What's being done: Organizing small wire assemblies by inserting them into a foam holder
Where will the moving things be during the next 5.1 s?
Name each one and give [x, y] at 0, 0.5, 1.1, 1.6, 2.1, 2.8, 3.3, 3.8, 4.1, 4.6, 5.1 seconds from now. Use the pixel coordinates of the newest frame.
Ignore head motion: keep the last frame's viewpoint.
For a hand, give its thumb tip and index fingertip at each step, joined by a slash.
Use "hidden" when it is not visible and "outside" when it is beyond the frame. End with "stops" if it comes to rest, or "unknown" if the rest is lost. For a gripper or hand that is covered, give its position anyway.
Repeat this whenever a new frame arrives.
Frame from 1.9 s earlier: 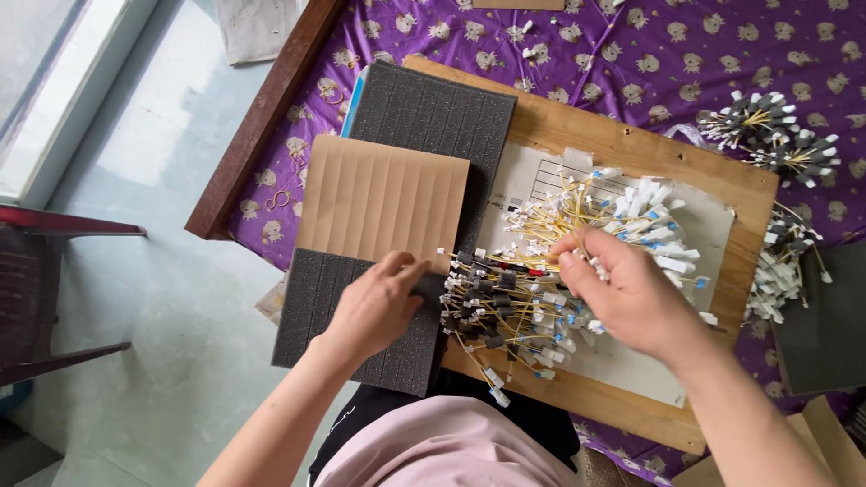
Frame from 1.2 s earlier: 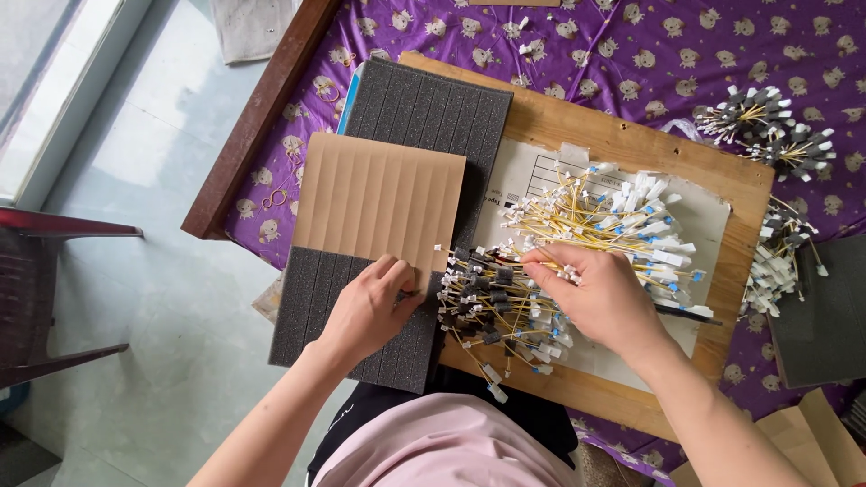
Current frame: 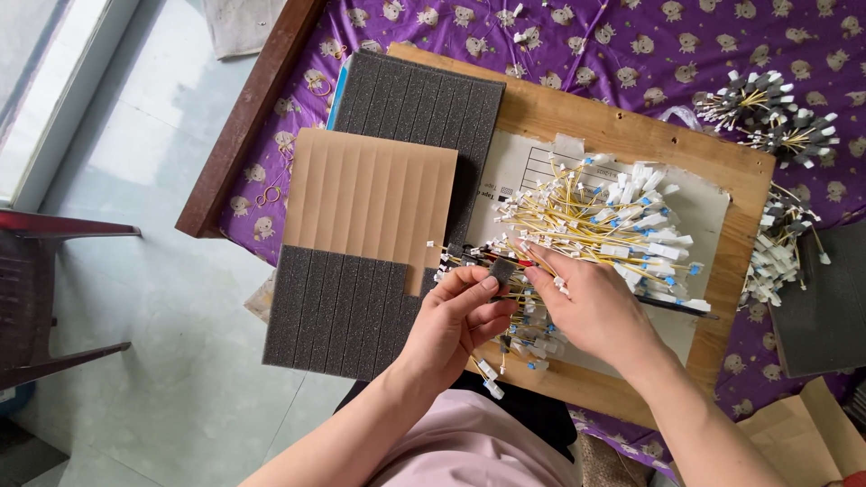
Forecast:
bunch of yellow wires with white connectors: [556, 280] [556, 282] [564, 281] [568, 295] [569, 305] [626, 285] [537, 268] [552, 269] [547, 260] [551, 266] [553, 273]
small dark gray foam strip: [502, 271] [505, 271] [508, 271] [511, 294] [502, 291] [496, 290] hidden hidden hidden hidden hidden
small dark gray foam strip: [398, 279] [398, 279] [398, 279] [398, 279] [398, 279] [398, 279] [408, 281] [417, 283] [423, 285] [506, 270] [511, 268]
left hand: [496, 280]/[491, 279] [499, 283]/[494, 282] [499, 265]/[504, 303] [497, 281]/[520, 275] [459, 257]/[496, 247] [484, 302]/[486, 295] [391, 286]/[399, 256] [393, 301]/[388, 290] [419, 283]/[400, 280] [498, 282]/[492, 280] [505, 260]/[493, 275]
right hand: [536, 271]/[524, 249] [532, 267]/[524, 246] [534, 270]/[531, 266] [529, 289]/[529, 289] [527, 297]/[522, 292] [588, 278]/[577, 271] [512, 267]/[501, 257] [520, 266]/[511, 254] [518, 264]/[520, 255] [516, 272]/[522, 262] [523, 277]/[523, 266]

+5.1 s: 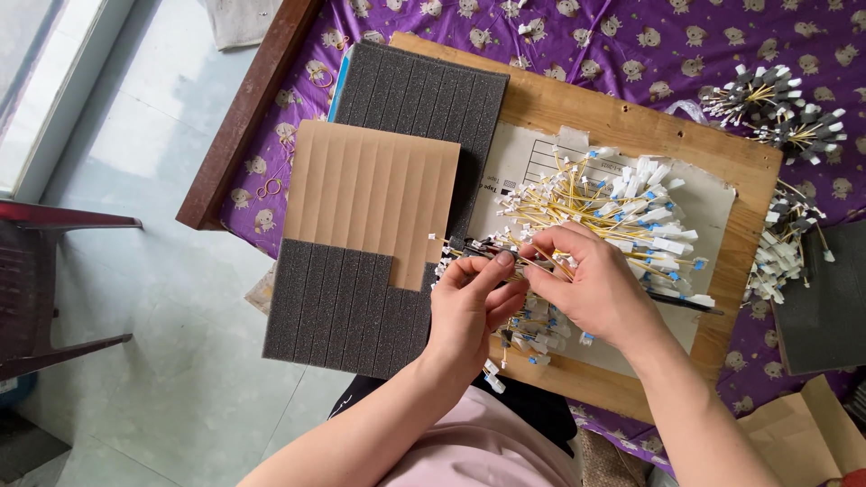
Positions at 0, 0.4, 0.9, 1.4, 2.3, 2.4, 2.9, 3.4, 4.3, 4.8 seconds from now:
bunch of yellow wires with white connectors: [555, 265] [577, 263] [575, 282] [567, 287] [539, 278] [543, 278] [556, 277] stops
small dark gray foam strip: [513, 260] [513, 245] [511, 281] [505, 298] hidden hidden hidden hidden hidden hidden
small dark gray foam strip: [383, 272] [383, 272] [383, 272] [383, 272] [383, 272] [383, 274] [381, 281] [423, 270] [506, 263] [506, 268]
left hand: [507, 252]/[494, 267] [457, 229]/[524, 258] [502, 283]/[509, 260] [516, 315]/[520, 254] [479, 245]/[476, 242] [463, 246]/[465, 242] [379, 288]/[374, 279] [435, 283]/[407, 280] [500, 272]/[492, 274] [494, 258]/[493, 289]
right hand: [525, 269]/[525, 258] [535, 274]/[542, 267] [532, 293]/[535, 290] [519, 300]/[521, 298] [510, 264]/[501, 244] [518, 259]/[503, 239] [523, 266]/[518, 247] [529, 273]/[516, 254] [530, 270]/[516, 255] [529, 262]/[525, 265]

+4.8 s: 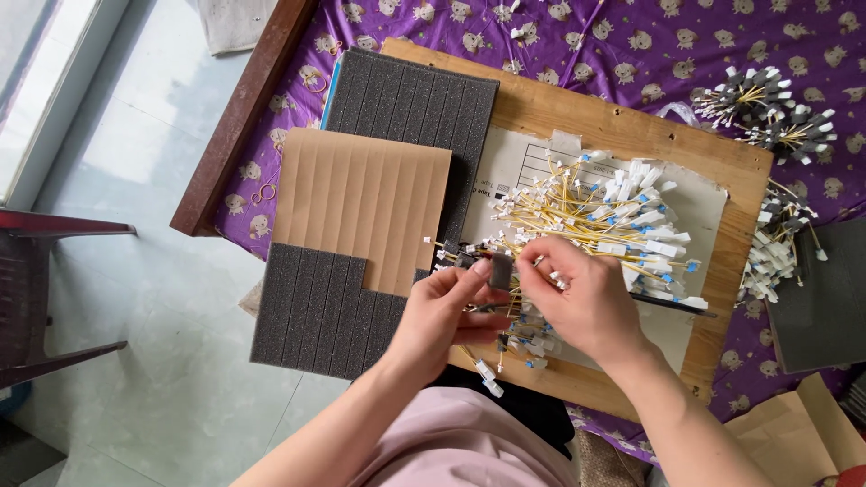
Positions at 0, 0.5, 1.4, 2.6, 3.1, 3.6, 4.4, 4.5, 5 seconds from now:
bunch of yellow wires with white connectors: [553, 277] [552, 304] [564, 301] [553, 274] [543, 273] stops
small dark gray foam strip: [501, 272] [499, 303] [492, 311] hidden hidden hidden hidden hidden hidden
small dark gray foam strip: [277, 258] [277, 258] [277, 258] [277, 258] [278, 267] [279, 274] [495, 283] [499, 275] [501, 269]
left hand: [489, 262]/[488, 293] [492, 296]/[507, 278] [496, 327]/[500, 262] [468, 247]/[466, 244] [298, 268]/[302, 234] [282, 283]/[266, 265] [488, 291]/[483, 288] [491, 287]/[485, 285] [499, 267]/[489, 276]
right hand: [524, 266]/[520, 268] [519, 296]/[516, 298] [510, 302]/[509, 314] [513, 262]/[505, 264] [517, 272]/[518, 262] [516, 269]/[515, 263] stops

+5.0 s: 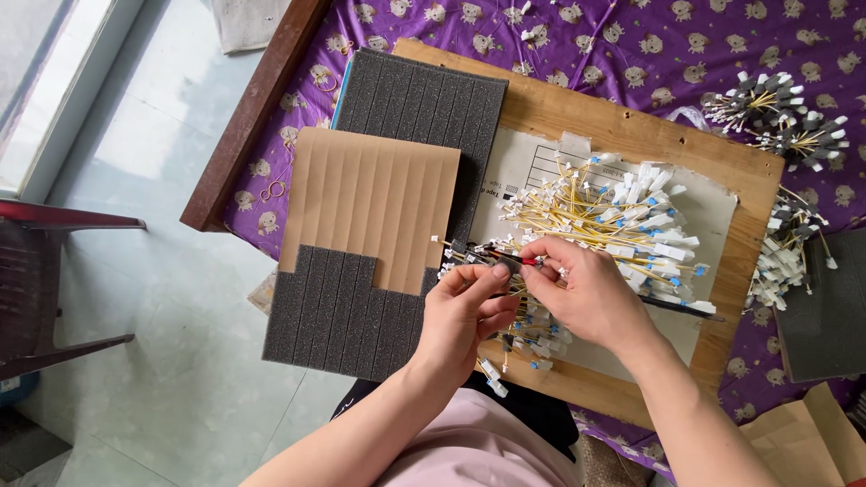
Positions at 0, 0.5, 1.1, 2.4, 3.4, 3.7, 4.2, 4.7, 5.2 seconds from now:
bunch of yellow wires with white connectors: [549, 271] [577, 282] [571, 308] hidden [547, 270] [548, 269] [543, 267] [539, 267] [531, 284]
small dark gray foam strip: [510, 266] [523, 250] [513, 285] hidden hidden hidden hidden hidden hidden
small dark gray foam strip: [304, 260] [304, 260] [304, 260] [304, 260] [303, 263] [283, 239] [502, 274] [509, 266] [513, 259]
left hand: [506, 266]/[496, 276] [478, 250]/[527, 275] [470, 257]/[500, 245] [516, 295]/[522, 264] [307, 283]/[301, 255] [309, 271]/[268, 251] [496, 288]/[490, 283] [507, 266]/[499, 277] [449, 239]/[518, 267]
right hand: [524, 272]/[519, 268] [541, 276]/[537, 282] [534, 302]/[529, 303] [504, 306]/[508, 193] [524, 266]/[517, 253] [525, 265]/[521, 250] [530, 268]/[516, 263] [528, 270]/[516, 262] [531, 292]/[526, 295]

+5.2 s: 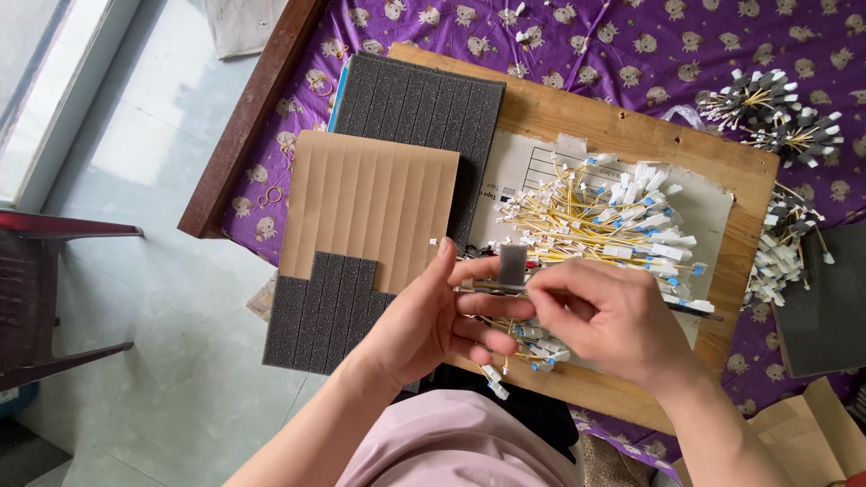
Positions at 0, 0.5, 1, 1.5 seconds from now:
bunch of yellow wires with white connectors: [530, 288] [523, 300] [522, 315] [525, 283]
small dark gray foam strip: [511, 265] [499, 300] [499, 317] [496, 278]
left hand: [447, 245]/[517, 270] [480, 283]/[488, 278] [498, 337]/[496, 263] [480, 290]/[490, 277]
right hand: [530, 295]/[525, 299] [523, 315]/[515, 307] [525, 311]/[531, 329] [585, 206]/[577, 191]

